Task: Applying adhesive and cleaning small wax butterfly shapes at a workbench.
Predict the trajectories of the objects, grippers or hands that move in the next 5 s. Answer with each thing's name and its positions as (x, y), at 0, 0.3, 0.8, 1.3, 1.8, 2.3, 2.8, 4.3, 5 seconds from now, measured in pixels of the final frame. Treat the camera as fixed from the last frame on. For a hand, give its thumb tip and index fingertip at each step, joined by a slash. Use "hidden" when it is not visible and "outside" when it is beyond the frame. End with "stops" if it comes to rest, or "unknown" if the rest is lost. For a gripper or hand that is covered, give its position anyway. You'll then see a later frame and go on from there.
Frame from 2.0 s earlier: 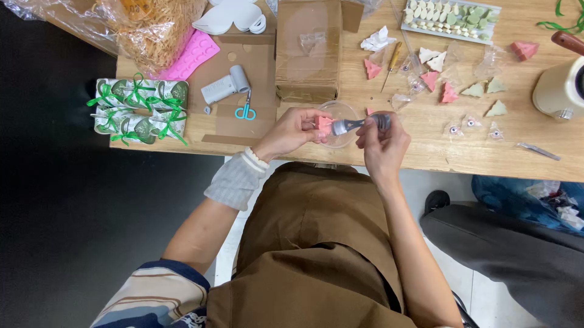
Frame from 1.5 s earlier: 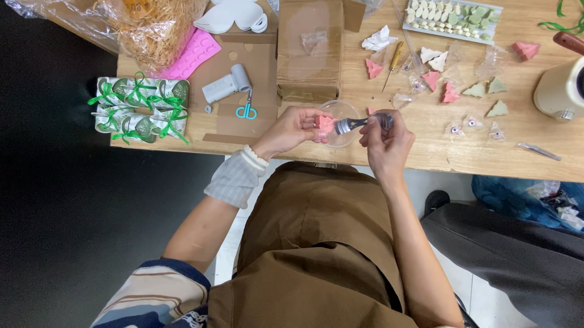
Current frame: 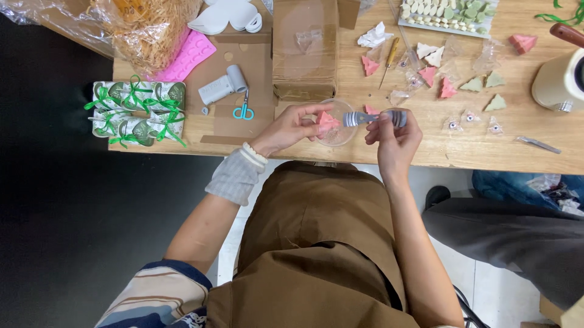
striped metal scraper: (372, 118) (368, 119) (372, 116) (360, 117) (362, 117) (368, 118) (362, 121) (409, 114) (373, 133)
left hand: (323, 130)/(333, 108) (319, 113)/(327, 111) (328, 135)/(332, 105) (337, 132)/(338, 117) (333, 131)/(333, 115) (328, 131)/(329, 114) (330, 130)/(333, 113) (322, 126)/(326, 108) (346, 159)/(336, 107)
right hand: (384, 112)/(381, 115) (378, 116)/(370, 112) (386, 111)/(383, 113) (370, 109)/(368, 113) (373, 110)/(370, 113) (379, 113)/(376, 116) (372, 114)/(371, 115) (406, 127)/(400, 114) (380, 132)/(378, 131)

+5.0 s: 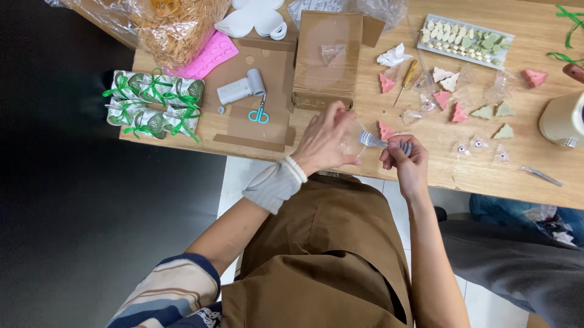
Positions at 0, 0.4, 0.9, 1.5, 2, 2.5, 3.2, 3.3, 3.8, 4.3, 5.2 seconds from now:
pink tree-shaped wax piece: hidden hidden hidden hidden hidden (336, 121) (322, 125) (321, 124) (335, 127) (342, 132) (336, 123)
striped metal scraper: (384, 143) (387, 143) (389, 138) (384, 140) (389, 138) (401, 149) (381, 135) stops
left hand: (358, 166)/(353, 115) (357, 163)/(355, 118) (357, 164)/(354, 117) (357, 164)/(356, 117) (357, 165)/(355, 120) (338, 110)/(347, 106) (308, 109)/(326, 109) (307, 109)/(325, 107) (329, 131)/(336, 107) (345, 137)/(347, 114) (334, 126)/(339, 111)
right hand: (392, 143)/(390, 142) (398, 141)/(396, 140) (396, 135)/(394, 133) (395, 137)/(393, 135) (398, 132)/(394, 131) (414, 149)/(404, 147) (353, 175)/(351, 167) (352, 176)/(351, 171) (356, 140)/(352, 129) (357, 150)/(369, 114) (389, 59)/(388, 49)

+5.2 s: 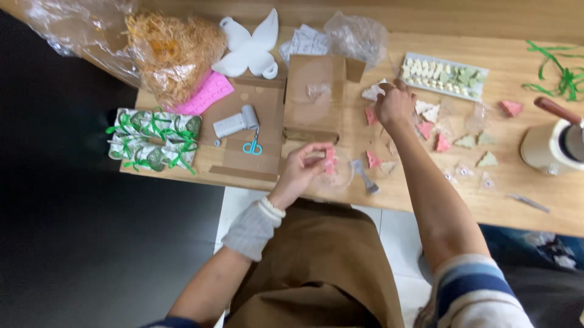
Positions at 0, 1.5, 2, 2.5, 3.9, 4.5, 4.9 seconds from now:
pink tree-shaped wax piece: (329, 159) hidden (335, 157) (333, 153) (332, 150) (336, 148) (335, 153)
crumpled white tissue: (373, 91) (341, 159) (360, 143) (378, 150) (351, 179) (363, 157) (372, 144)
left hand: (327, 162)/(331, 147) (330, 168)/(339, 136) (333, 168)/(337, 132) (329, 156)/(338, 140) (328, 152)/(338, 139) (327, 149)/(338, 136) (331, 154)/(339, 140)
right hand: (381, 94)/(379, 84) (345, 160)/(346, 151) (358, 149)/(351, 141) (365, 154)/(366, 144) (352, 179)/(346, 168) (361, 159)/(359, 154) (367, 149)/(366, 143)

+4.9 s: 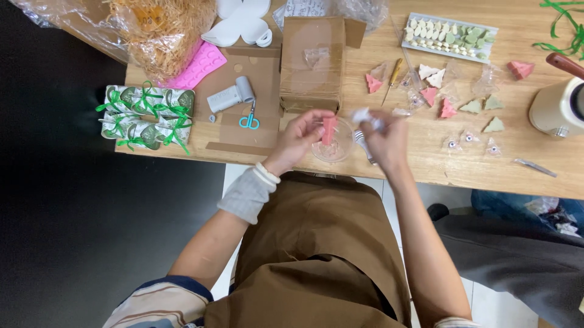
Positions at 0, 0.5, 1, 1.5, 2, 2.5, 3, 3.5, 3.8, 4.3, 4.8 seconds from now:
pink tree-shaped wax piece: (328, 129) (330, 132) (341, 140) (352, 132) (355, 133) (361, 123) (375, 119) (354, 137) (356, 136) (377, 132) (387, 110)
crumpled white tissue: (367, 118) (358, 61) stops
left hand: (325, 130)/(333, 115) (325, 136)/(328, 109) (334, 152)/(340, 111) (337, 147)/(332, 142) (344, 144)/(347, 124) (346, 153)/(345, 146) (335, 137)/(335, 130) (353, 139)/(355, 130) (341, 126)/(340, 122) (340, 142)/(335, 142) (308, 113)/(342, 108)
right hand: (362, 124)/(361, 118) (351, 87)/(359, 58) (341, 150)/(342, 121) (355, 138)/(357, 126) (357, 137)/(358, 128) (369, 130)/(369, 122) (387, 127)/(381, 126) (371, 130)/(358, 134) (369, 128)/(360, 133) (393, 127)/(377, 130) (400, 120)/(378, 104)

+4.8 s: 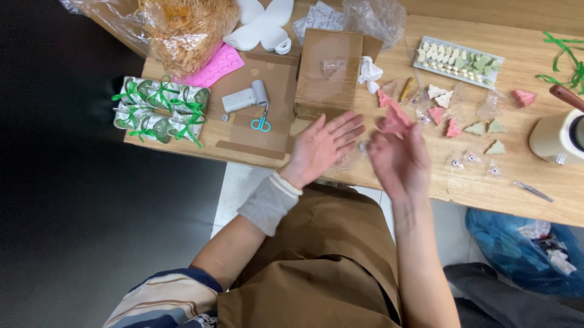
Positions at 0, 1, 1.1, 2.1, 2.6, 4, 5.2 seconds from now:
pink tree-shaped wax piece: (396, 118) (365, 121) (359, 127) (324, 91) (320, 81) stops
pink tree-shaped wax piece: (523, 97) (523, 97) (523, 97) (523, 97) (523, 97) (523, 97) (449, 83)
clear plastic tree mold: (333, 68) (333, 68) (333, 68) (332, 67) (421, 135) hidden hidden
left hand: (323, 114)/(355, 113) (340, 128)/(338, 94) (351, 134)/(353, 89) (335, 79)/(325, 53) (408, 145)/(426, 115) (331, 101)/(331, 91) (366, 86)/(368, 70)
right hand: (412, 127)/(390, 111) (390, 114)/(366, 113) (381, 119)/(358, 123) (454, 178)/(440, 177) (416, 142)/(417, 131) (408, 115)/(415, 99) (445, 91)/(465, 81)

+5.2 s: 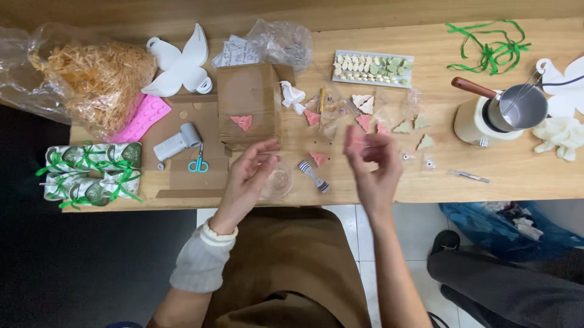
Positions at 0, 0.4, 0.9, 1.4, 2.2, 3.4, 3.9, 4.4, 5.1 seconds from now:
pink tree-shaped wax piece: (354, 140) (224, 185) (188, 220) (222, 214) (243, 240) (239, 243) (239, 244) (240, 245) (245, 243)
wooden-handled awl: (321, 105) (321, 105) (350, 121) (381, 140) (323, 244) (320, 250) (322, 248) stops
left hand: (272, 160)/(275, 143) (209, 173)/(232, 167) (171, 208)/(193, 202) (210, 224)/(217, 183) (223, 247)/(259, 218) (229, 251)/(255, 220) (229, 255)/(255, 220) (230, 259)/(258, 220) (239, 261)/(257, 219)
right hand: (350, 150)/(365, 139) (284, 144)/(286, 142) (323, 132)/(334, 131) (363, 127)/(366, 134) (292, 234)/(297, 234) (284, 237)/(289, 240) (286, 237)/(291, 240) (289, 237)/(293, 241) (288, 240)/(292, 247)

